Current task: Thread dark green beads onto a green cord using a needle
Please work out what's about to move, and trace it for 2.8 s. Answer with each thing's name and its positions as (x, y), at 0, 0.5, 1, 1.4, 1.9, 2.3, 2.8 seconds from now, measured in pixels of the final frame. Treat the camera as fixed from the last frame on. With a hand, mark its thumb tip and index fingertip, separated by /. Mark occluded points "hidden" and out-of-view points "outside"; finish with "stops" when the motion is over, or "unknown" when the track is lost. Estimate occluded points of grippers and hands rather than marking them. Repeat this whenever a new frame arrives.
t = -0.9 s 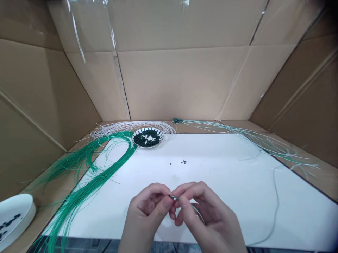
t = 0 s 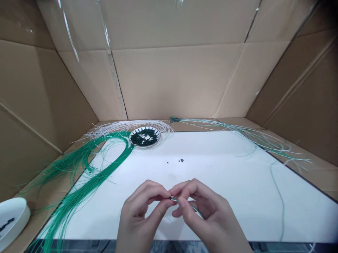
needle with pale green beaded cord: (176, 200) (176, 200) (176, 200) (178, 203) (178, 191) (198, 173) (201, 176)
dark green bead: (171, 198) (171, 200) (171, 198) (177, 202) hidden hidden hidden
left hand: (171, 198)/(172, 202) (174, 197)/(172, 203) (171, 198)/(171, 203) (178, 202)/(175, 204) (175, 188)/(172, 192) (152, 141)/(151, 139) (153, 135)/(152, 133)
right hand: (170, 201)/(182, 209) (171, 201)/(183, 209) (170, 200)/(181, 209) (177, 198)/(179, 209) (181, 188)/(181, 193) (202, 172)/(199, 178) (205, 174)/(204, 181)

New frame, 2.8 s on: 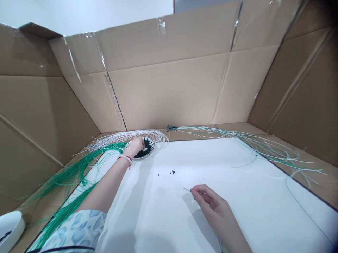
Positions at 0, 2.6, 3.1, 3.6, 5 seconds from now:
needle with pale green beaded cord: (188, 190) hidden hidden (152, 222) (152, 220)
dark green bead: hidden (141, 217) (145, 218) (148, 220) (149, 219)
left hand: (148, 146)/(147, 143) (141, 216)/(140, 220) (141, 219)/(145, 221) (144, 221)/(147, 221) (149, 220)/(149, 221)

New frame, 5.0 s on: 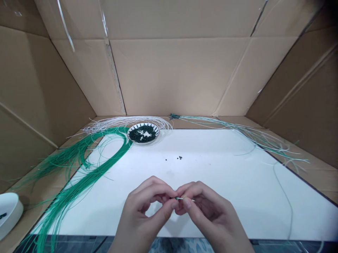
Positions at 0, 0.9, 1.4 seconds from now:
needle with pale green beaded cord: (182, 199) (184, 197) (178, 188)
dark green bead: (176, 198) (196, 202) hidden
left hand: (175, 200)/(179, 200) (176, 194)/(179, 201) (172, 187)/(166, 182)
right hand: (182, 194)/(182, 207) (179, 197)/(178, 201) (179, 188)/(178, 198)

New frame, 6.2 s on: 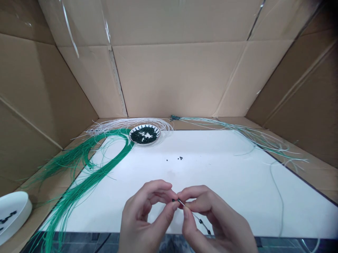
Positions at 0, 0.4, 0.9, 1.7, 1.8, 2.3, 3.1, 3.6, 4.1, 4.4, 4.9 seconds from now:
needle with pale green beaded cord: (182, 203) (184, 206) (184, 206) (182, 203) (181, 201) (178, 193) (181, 198) (180, 201) (181, 202) (182, 201) (180, 200)
left hand: (177, 200)/(172, 189) (177, 200)/(175, 191) (175, 204)/(181, 199) (185, 200)/(176, 192) (183, 200)/(176, 191) (175, 191)/(170, 185) (180, 193)/(175, 188) (178, 196)/(177, 190) (180, 199)/(179, 193) (183, 199)/(179, 191) (181, 197)/(176, 188)
right hand: (186, 208)/(188, 221) (188, 209)/(191, 224) (188, 209)/(193, 222) (184, 202)/(181, 208) (183, 202)/(181, 205) (182, 194)/(180, 195) (180, 201)/(185, 211) (179, 205)/(187, 214) (180, 206)/(189, 215) (180, 205)/(191, 214) (176, 202)/(185, 212)

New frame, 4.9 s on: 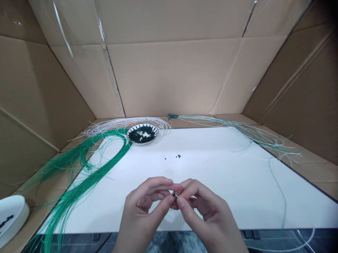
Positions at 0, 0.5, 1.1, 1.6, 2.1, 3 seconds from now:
needle with pale green beaded cord: (177, 197) (176, 194) (178, 191) (208, 172) (205, 175) (201, 178)
dark green bead: (174, 195) (178, 194) (188, 198) hidden hidden hidden
left hand: (178, 194)/(173, 186) (174, 193)/(174, 191) (171, 185)/(166, 183) (167, 159)/(165, 156) (175, 156)/(173, 153) (179, 156)/(177, 153)
right hand: (173, 199)/(182, 208) (177, 194)/(178, 205) (179, 197)/(178, 196) (211, 173)/(207, 180) (210, 176)/(204, 184) (209, 180)/(200, 183)

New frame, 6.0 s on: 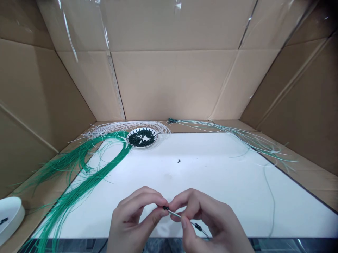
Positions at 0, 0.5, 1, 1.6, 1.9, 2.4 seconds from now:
dark green bead: (165, 208) (166, 209) (168, 210) (170, 211) (169, 210) (170, 213)
left hand: (169, 207)/(167, 208) (169, 209)/(169, 210) (166, 209)/(175, 210) (173, 212)/(176, 212) (171, 213)/(171, 210) (170, 216)/(174, 214)

